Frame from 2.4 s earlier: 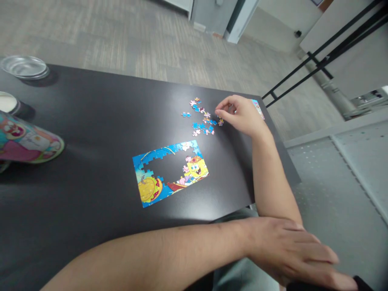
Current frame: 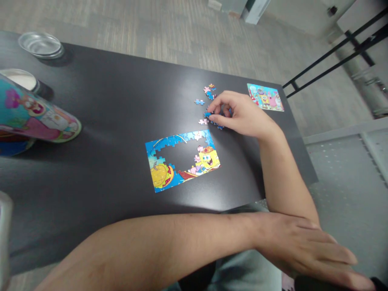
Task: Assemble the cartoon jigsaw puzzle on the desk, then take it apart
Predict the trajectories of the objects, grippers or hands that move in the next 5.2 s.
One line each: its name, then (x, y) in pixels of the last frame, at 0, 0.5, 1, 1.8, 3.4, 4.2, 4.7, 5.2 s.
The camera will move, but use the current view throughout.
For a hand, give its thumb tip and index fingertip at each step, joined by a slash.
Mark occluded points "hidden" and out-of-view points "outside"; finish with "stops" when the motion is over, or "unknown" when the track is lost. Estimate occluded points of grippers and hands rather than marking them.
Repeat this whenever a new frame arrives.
pink patterned jigsaw piece: (210, 113) (209, 110) (211, 110) (189, 168) (190, 163) stops
right hand: (207, 121)/(209, 115) (210, 115)/(211, 110) (206, 117)/(210, 110) (189, 168)/(191, 172) (232, 89)/(238, 91) (230, 116)/(235, 113) (226, 122)/(232, 116) (212, 107)/(209, 101)

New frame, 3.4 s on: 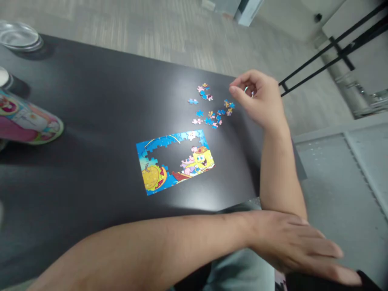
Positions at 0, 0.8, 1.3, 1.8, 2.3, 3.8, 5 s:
pink and dark red jigsaw piece: (210, 98) (210, 98) (210, 98) (210, 98) (208, 98) (215, 114) (215, 114)
orange and pink jigsaw piece: (205, 85) (205, 85) (205, 85) (205, 85) (205, 85) (212, 99) (190, 132)
left hand: (307, 249)/(344, 282) (301, 256)/(333, 279) (299, 256)/(332, 280) (303, 250)/(332, 273) (299, 252)/(334, 273) (298, 255)/(335, 273) (302, 251)/(347, 278)
right hand: (225, 89)/(231, 91) (224, 116)/(228, 113) (219, 122)/(226, 116) (206, 107)/(203, 101) (210, 101)/(205, 100) (211, 103)/(214, 100) (188, 134)/(184, 129)

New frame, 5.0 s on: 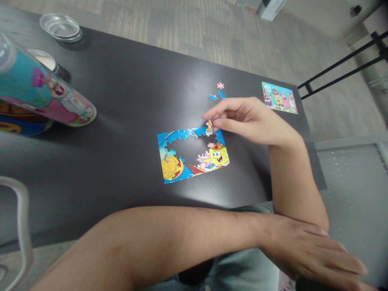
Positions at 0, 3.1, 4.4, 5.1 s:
orange and pink jigsaw piece: (209, 127) (190, 161) stops
left hand: (316, 261)/outside (311, 260)/outside (311, 265)/outside (307, 261)/outside
right hand: (209, 127)/(204, 122) (252, 84)/(255, 88) (233, 113)/(234, 109) (229, 114)/(236, 111)

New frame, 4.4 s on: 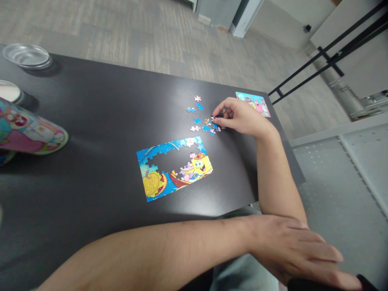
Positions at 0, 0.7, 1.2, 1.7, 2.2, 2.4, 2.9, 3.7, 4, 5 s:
pink and dark red jigsaw piece: (213, 119) (213, 119) (213, 119) (213, 120) (214, 119) (213, 118) (211, 121) (190, 144) stops
left hand: (302, 262)/(343, 289) (298, 259)/(343, 288) (303, 261)/(344, 288) (304, 261)/(345, 289) (274, 235)/(312, 239) (296, 257)/(341, 287) unknown
right hand: (213, 123)/(213, 119) (210, 124)/(216, 121) (210, 125)/(216, 120) (212, 124)/(215, 121) (212, 124)/(212, 118) (209, 126)/(211, 118) (210, 128)/(206, 121) (190, 158)/(194, 144) (185, 161)/(191, 148) (185, 156)/(191, 147)

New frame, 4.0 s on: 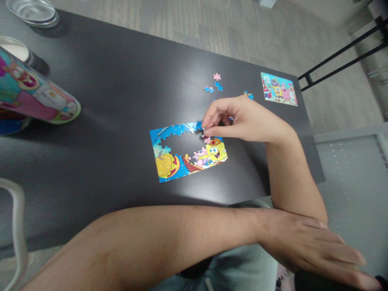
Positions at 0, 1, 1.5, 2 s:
left hand: (317, 251)/outside (311, 248)/outside (311, 250)/outside (306, 246)/(356, 282)
right hand: (200, 144)/(206, 132) (199, 139)/(206, 130) (202, 130)/(205, 125) (231, 90)/(234, 93)

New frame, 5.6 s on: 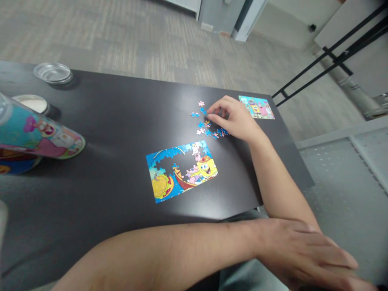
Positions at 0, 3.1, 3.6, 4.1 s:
blue jigsaw piece: (201, 125) (174, 161) stops
right hand: (208, 120)/(209, 116) (178, 160)/(173, 157) (176, 138)/(185, 137) (207, 115)/(210, 113)

